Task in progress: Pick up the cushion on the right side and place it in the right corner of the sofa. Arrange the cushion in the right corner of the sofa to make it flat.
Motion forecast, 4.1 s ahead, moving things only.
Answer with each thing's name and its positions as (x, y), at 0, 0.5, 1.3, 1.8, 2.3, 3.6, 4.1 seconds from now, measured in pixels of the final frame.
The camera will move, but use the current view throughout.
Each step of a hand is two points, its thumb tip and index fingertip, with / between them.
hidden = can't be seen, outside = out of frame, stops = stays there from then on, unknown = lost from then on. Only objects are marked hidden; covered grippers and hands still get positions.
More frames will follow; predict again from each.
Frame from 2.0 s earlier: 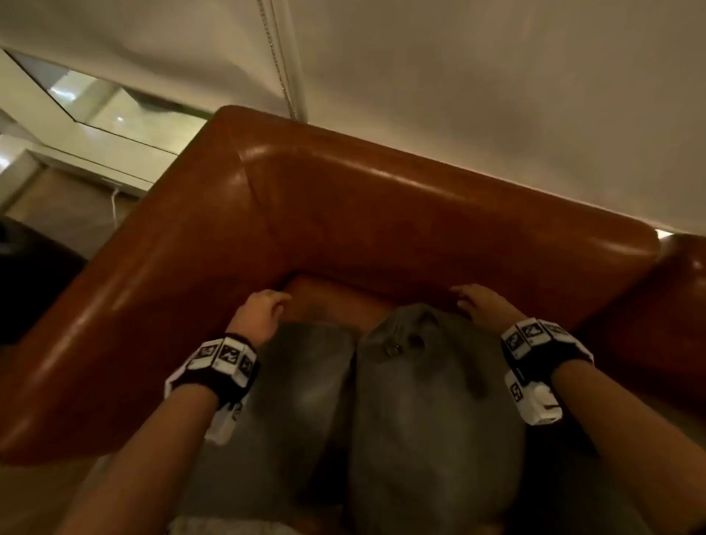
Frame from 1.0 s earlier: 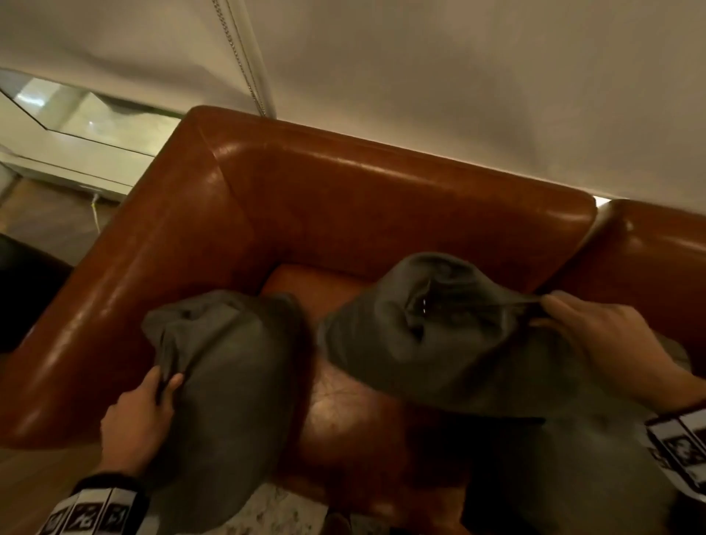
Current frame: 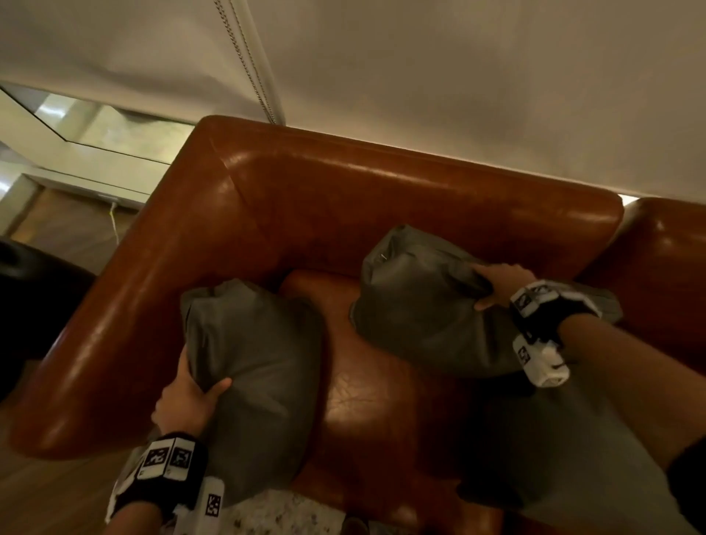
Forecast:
gray zippered cushion: (248, 386) (251, 357) hidden hidden hidden hidden hidden
gray zippered cushion: (458, 303) (455, 308) (418, 303) (418, 303) (418, 303) hidden hidden
gray zippered cushion: (574, 452) (574, 452) (574, 452) (605, 443) outside outside outside
left hand: (233, 378)/(187, 339) (233, 353)/(193, 308) (626, 367)/(602, 356) (646, 368)/(641, 373) outside outside outside
right hand: (474, 308)/(467, 263) (475, 305)/(484, 243) outside outside outside outside outside

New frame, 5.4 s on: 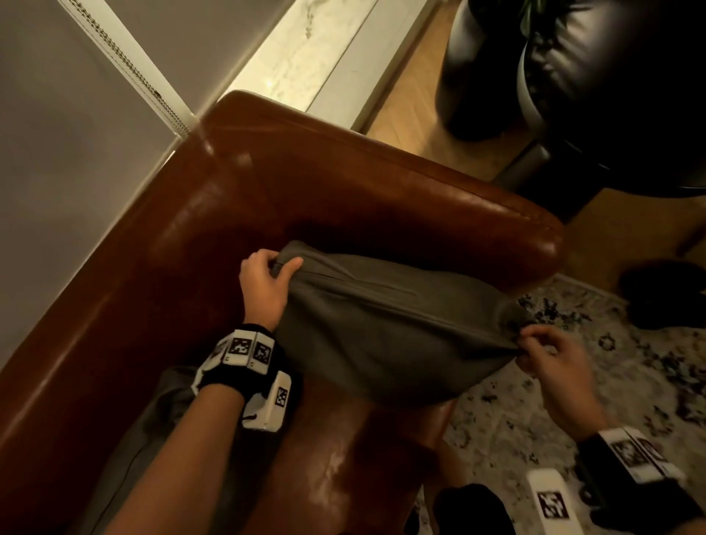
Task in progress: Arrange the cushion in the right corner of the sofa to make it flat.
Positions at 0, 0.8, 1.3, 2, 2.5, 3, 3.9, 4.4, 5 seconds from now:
gray zippered cushion: (397, 325) (361, 329) (354, 332) (384, 332) (376, 336) (383, 318) (378, 323) (373, 330) (367, 320)
left hand: (295, 254)/(281, 257) (232, 284)/(226, 277) (247, 269)/(241, 267) (230, 257)/(231, 259) (320, 304)/(328, 272) (292, 269)/(310, 263) (363, 305)/(369, 275) (272, 263)/(256, 255) (258, 226)/(250, 223)
right hand: (521, 332)/(520, 334) (602, 353)/(577, 357) (449, 336)/(456, 354) (512, 315)/(507, 330) (433, 348)/(440, 321) (424, 329)/(441, 333) (362, 329)/(375, 294) (470, 341)/(497, 323) (481, 327)/(499, 329)

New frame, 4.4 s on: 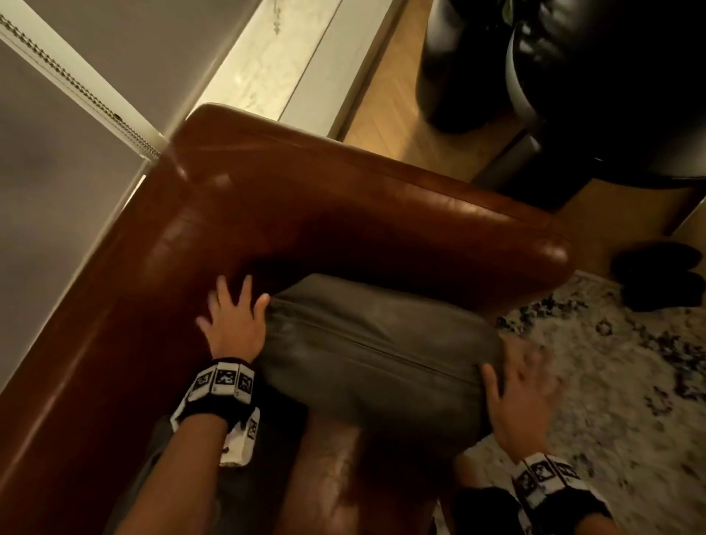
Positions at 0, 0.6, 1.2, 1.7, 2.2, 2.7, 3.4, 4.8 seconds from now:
gray zippered cushion: (381, 359) (375, 352) (389, 343) (377, 342) (376, 347) (394, 366) (395, 349) (396, 359)
left hand: (264, 295)/(246, 286) (246, 259)/(237, 254) (255, 265)/(251, 270) (253, 289)/(248, 285) (339, 322)/(346, 312) (317, 318)/(340, 313) (373, 352)/(369, 295) (276, 278)/(260, 283)
right hand: (485, 363)/(510, 339) (499, 352)/(515, 348) (510, 353)/(516, 351) (488, 358)/(491, 351) (395, 359)/(403, 342) (420, 369)/(430, 372) (420, 377)/(425, 323) (518, 369)/(522, 388)

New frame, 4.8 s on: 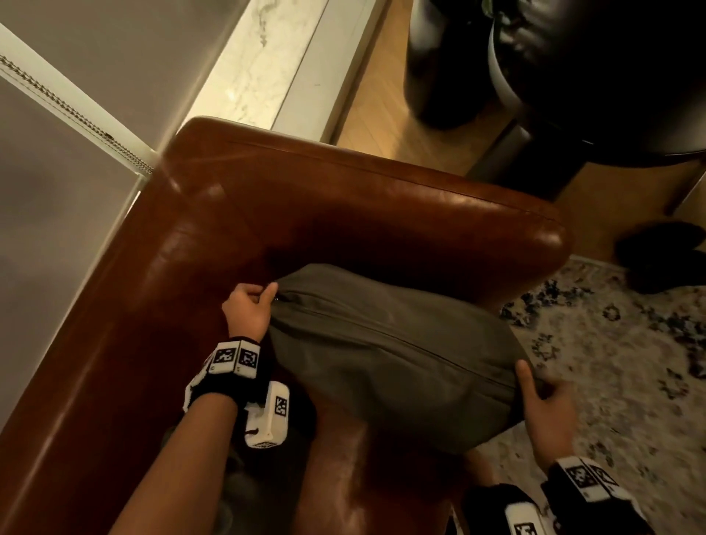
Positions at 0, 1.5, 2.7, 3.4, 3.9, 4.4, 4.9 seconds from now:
gray zippered cushion: (397, 355) (399, 362) (396, 342) (393, 346) (390, 345) (388, 340) (383, 344)
left hand: (273, 282)/(258, 288) (281, 324)/(269, 329) (317, 259)/(315, 259) (291, 264)/(293, 259) (289, 264)/(295, 260) (263, 255)/(254, 272) (267, 325)/(280, 326)
right hand: (520, 357)/(527, 376) (521, 381)/(516, 372) (488, 305)/(488, 313) (514, 333)/(526, 329) (450, 343)/(467, 313) (529, 343)/(527, 359) (472, 409)/(469, 424)

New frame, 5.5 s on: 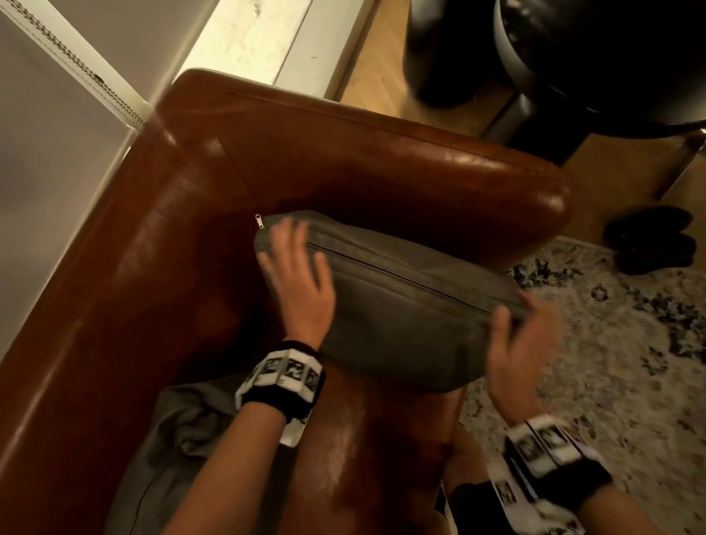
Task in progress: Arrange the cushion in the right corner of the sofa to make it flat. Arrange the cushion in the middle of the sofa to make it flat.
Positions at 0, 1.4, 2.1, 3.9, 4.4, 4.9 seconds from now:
gray zippered cushion: (193, 463) (193, 463) (193, 463) (186, 479) (197, 486) (209, 495)
gray zippered cushion: (392, 303) (385, 313) (367, 276) stops
left hand: (319, 253)/(302, 222) (387, 294)/(396, 265) (302, 488)/(281, 452) outside unknown
right hand: (503, 307)/(518, 292) (395, 314)/(400, 277) (419, 319)/(415, 284) (233, 385)/(231, 377) unknown

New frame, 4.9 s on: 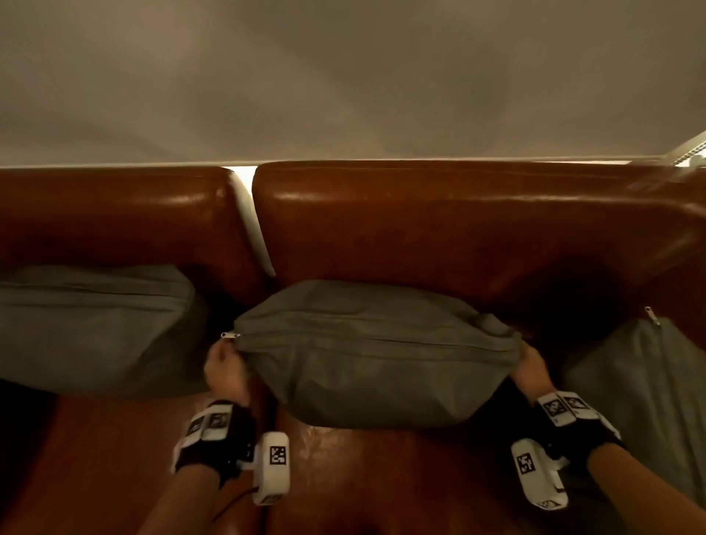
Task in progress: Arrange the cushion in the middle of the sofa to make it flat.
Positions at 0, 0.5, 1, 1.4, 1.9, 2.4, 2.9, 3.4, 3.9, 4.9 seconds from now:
gray zippered cushion: (377, 353) (386, 351) (383, 355) (370, 357) (373, 351) (375, 350) (392, 348) (393, 360) (396, 347) (414, 335)
left hand: (229, 337)/(237, 330) (294, 315)/(293, 311) (207, 307)/(211, 316) (187, 295)/(193, 302) (239, 314)/(217, 294) (275, 354)/(273, 327) (245, 320)/(253, 303) (257, 344)/(265, 333) (288, 310)/(302, 289) (360, 292)/(375, 286)
right hand: (508, 346)/(501, 336) (482, 318)/(491, 321) (565, 315)/(560, 319) (569, 308)/(560, 320) (512, 322)/(529, 313) (441, 352)/(451, 341) (498, 343)/(517, 333) (482, 345)/(506, 345) (472, 327)/(486, 319) (463, 303)/(467, 298)

